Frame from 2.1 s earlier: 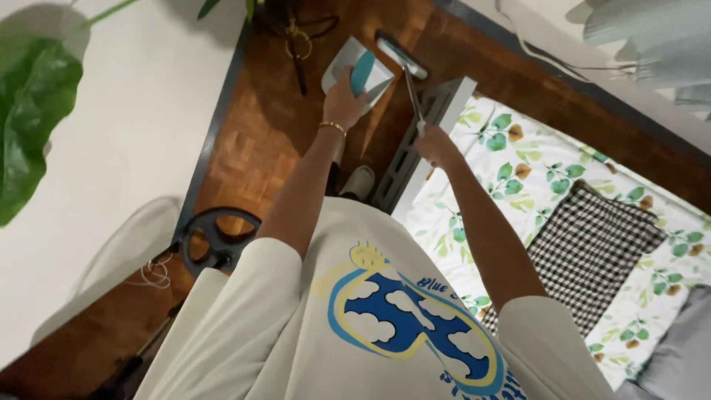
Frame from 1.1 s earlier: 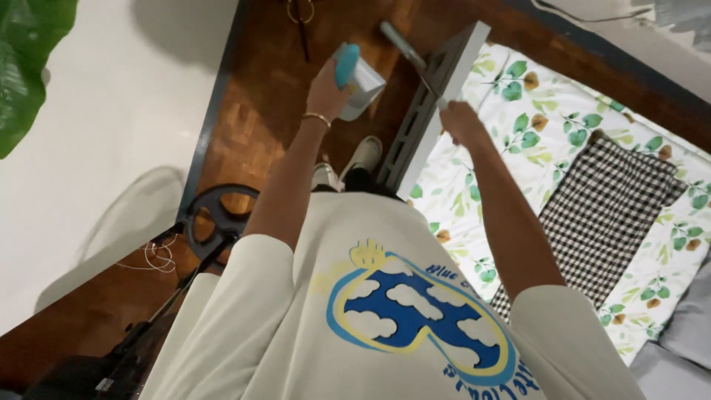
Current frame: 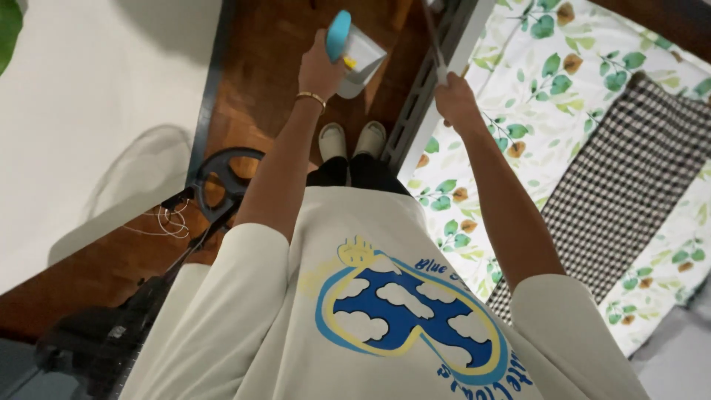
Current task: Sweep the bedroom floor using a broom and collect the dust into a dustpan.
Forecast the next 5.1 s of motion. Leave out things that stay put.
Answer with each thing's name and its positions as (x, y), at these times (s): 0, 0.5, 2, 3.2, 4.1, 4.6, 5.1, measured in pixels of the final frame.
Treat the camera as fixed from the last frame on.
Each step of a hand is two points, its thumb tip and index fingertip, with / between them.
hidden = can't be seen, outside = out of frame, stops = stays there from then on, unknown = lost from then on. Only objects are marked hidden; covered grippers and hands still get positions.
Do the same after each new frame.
gray broom with metal handle: (433, 39) (367, 69) (403, 90) (379, 120) (377, 161) (355, 183) (335, 231)
gray dustpan with blue handle: (352, 58) (347, 58) (360, 110) (311, 122) (327, 198) (314, 205) (294, 229)
left hand: (343, 59)/(333, 29) (337, 54)/(327, 31) (362, 113)/(347, 90) (324, 129)/(315, 106) (331, 202)/(319, 184) (327, 218)/(321, 205) (321, 234)/(312, 222)
right hand: (441, 90)/(438, 91) (392, 135)/(393, 115) (410, 156)/(413, 144) (395, 170)/(396, 168) (393, 195)/(394, 188) (362, 222)/(363, 228) (356, 253)/(354, 256)

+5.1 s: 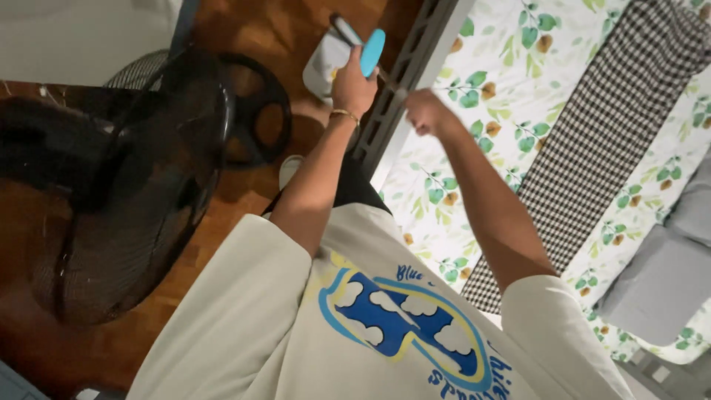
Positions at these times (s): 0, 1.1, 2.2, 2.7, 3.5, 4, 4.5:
gray broom with metal handle: (386, 78) (387, 75) (397, 101) (344, 128) (304, 187) (329, 229) (315, 231)
gray dustpan with blue handle: (342, 63) (331, 76) (324, 132) (311, 160) (286, 218) (288, 265) (245, 315)
left hand: (374, 71)/(366, 52) (359, 86)/(350, 63) (354, 146)/(344, 121) (337, 185)/(331, 162) (314, 231)/(306, 211) (299, 274)/(287, 259) (253, 320)/(237, 307)
right hand: (408, 106)/(405, 112) (394, 127)/(398, 128) (407, 140)/(411, 132) (358, 195)/(365, 186) (335, 262)/(339, 253) (366, 253)/(364, 250) (326, 255)/(332, 255)

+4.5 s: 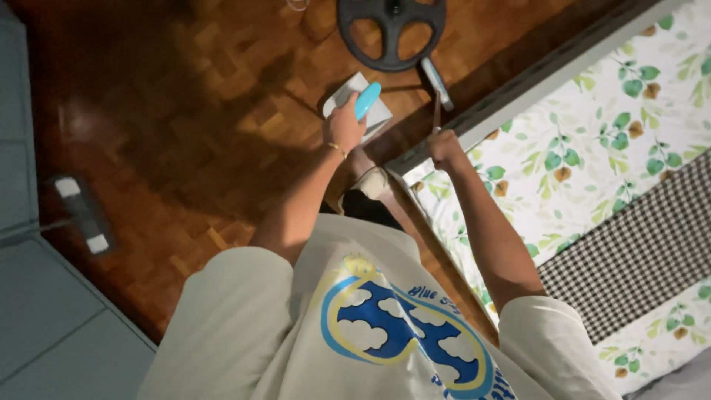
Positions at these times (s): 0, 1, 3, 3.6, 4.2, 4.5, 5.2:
gray broom with metal handle: (438, 106) (300, 162) (306, 139) (249, 177) (262, 180) (315, 152) (341, 159)
gray dustpan with blue handle: (360, 107) (266, 166) (225, 201) (206, 216) (219, 218) (244, 209) (276, 207)
left hand: (364, 117)/(358, 94) (264, 167)/(250, 147) (212, 204)/(193, 189) (198, 226)/(181, 213) (209, 219)/(188, 206) (231, 206)/(221, 192) (266, 209)/(256, 186)
right hand: (431, 137)/(431, 147) (333, 192)/(335, 198) (365, 145)/(364, 150) (277, 207)/(278, 209) (314, 166)/(318, 172) (378, 154)/(380, 163) (373, 177)/(373, 179)

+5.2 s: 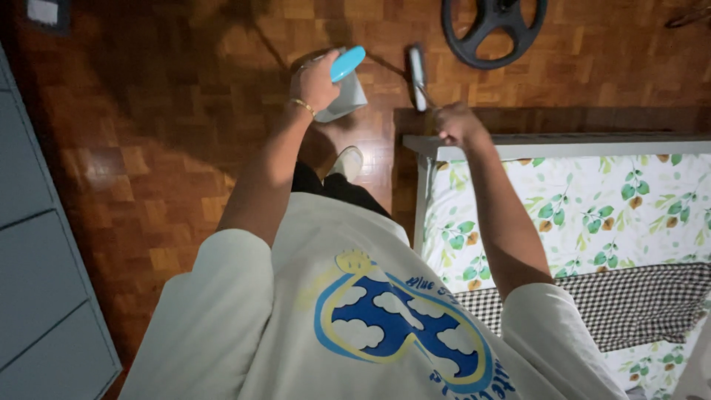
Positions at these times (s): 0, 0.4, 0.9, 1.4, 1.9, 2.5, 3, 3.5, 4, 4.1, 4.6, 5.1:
gray broom with metal handle: (422, 89) (331, 102) (245, 93) (247, 52) (163, 132) (257, 101) (282, 113) (210, 161) (241, 131) (244, 123) (216, 149) (158, 224)
gray dustpan with blue handle: (343, 88) (312, 98) (199, 123) (160, 137) (165, 138) (178, 147) (209, 149) (211, 155) (183, 187) (177, 193) (167, 206) (157, 220)
left hand: (331, 83)/(341, 51) (305, 96)/(307, 69) (187, 115)/(170, 89) (144, 137)/(134, 123) (147, 142)/(130, 112) (169, 141)/(156, 118) (194, 145)/(187, 116) (199, 153)/(187, 126) (164, 195)/(142, 182) (158, 201)/(138, 189) (155, 219)/(136, 197) (148, 219)/(133, 203)
right hand: (438, 125)/(438, 127) (362, 132)/(358, 141) (316, 87)/(319, 104) (289, 63)/(288, 68) (204, 152)/(200, 156) (325, 99)/(322, 101) (304, 131)/(304, 131) (243, 167)/(248, 181) (296, 126)/(295, 134) (293, 121)/(292, 132) (245, 171)/(248, 173) (200, 229)/(202, 239)

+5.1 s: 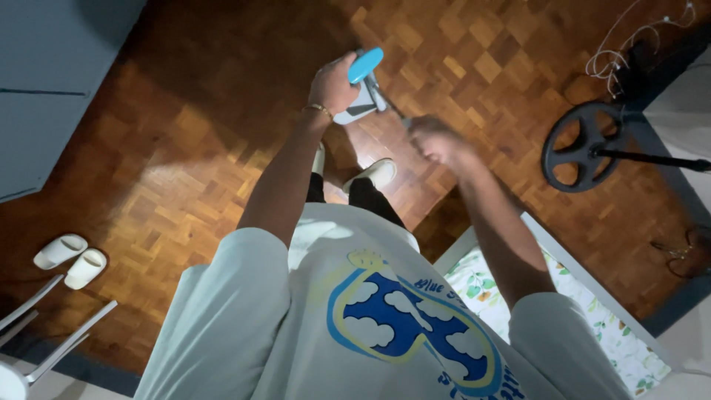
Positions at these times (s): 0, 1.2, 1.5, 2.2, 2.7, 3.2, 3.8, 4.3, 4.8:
gray broom with metal handle: (384, 98) (307, 74) (282, 72) outside outside outside outside outside outside
gray dustpan with blue handle: (357, 92) (275, 73) (270, 73) outside outside outside outside outside outside
left hand: (352, 85)/(356, 62) (263, 68)/(250, 37) (263, 64)/(251, 48) outside outside outside outside outside outside
right hand: (415, 132)/(408, 140) (322, 120)/(329, 122) (315, 85)/(316, 99) outside outside outside outside outside outside

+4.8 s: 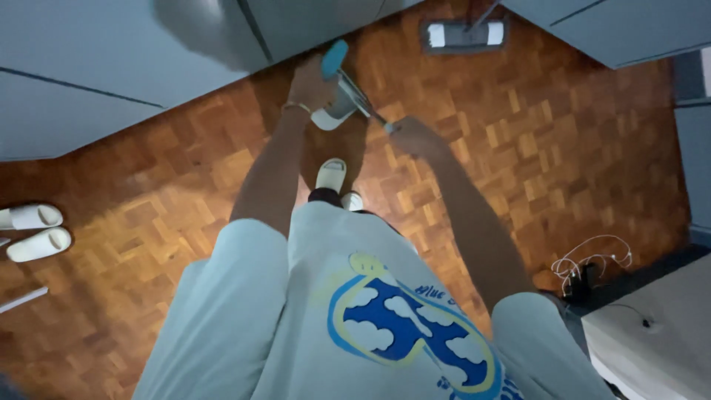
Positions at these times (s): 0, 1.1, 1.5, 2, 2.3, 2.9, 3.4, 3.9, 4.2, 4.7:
gray broom with metal handle: (369, 109) (363, 65) (345, 85) (355, 106) (350, 94) (285, 134) (316, 100) (254, 138) (243, 142) (286, 110)
gray dustpan with blue handle: (336, 94) (284, 88) (289, 95) (264, 126) (246, 130) (230, 134) (202, 131) (196, 131) (195, 133) (186, 134)
left hand: (335, 75)/(328, 67) (279, 72)/(268, 69) (277, 83)/(269, 76) (255, 109)/(244, 100) (232, 117)/(223, 111) (217, 114)/(211, 109) (194, 116)/(185, 111) (186, 114)/(178, 108) (187, 114)/(180, 109) (175, 124)/(168, 114)
right hand: (390, 133)/(391, 142) (367, 128)/(374, 123) (360, 157)/(364, 150) (399, 149)/(396, 150) (364, 144)/(367, 143) (326, 175)/(329, 174) (341, 147)/(349, 148) (281, 193)/(289, 190) (290, 166)/(294, 173) (308, 148)/(312, 151)

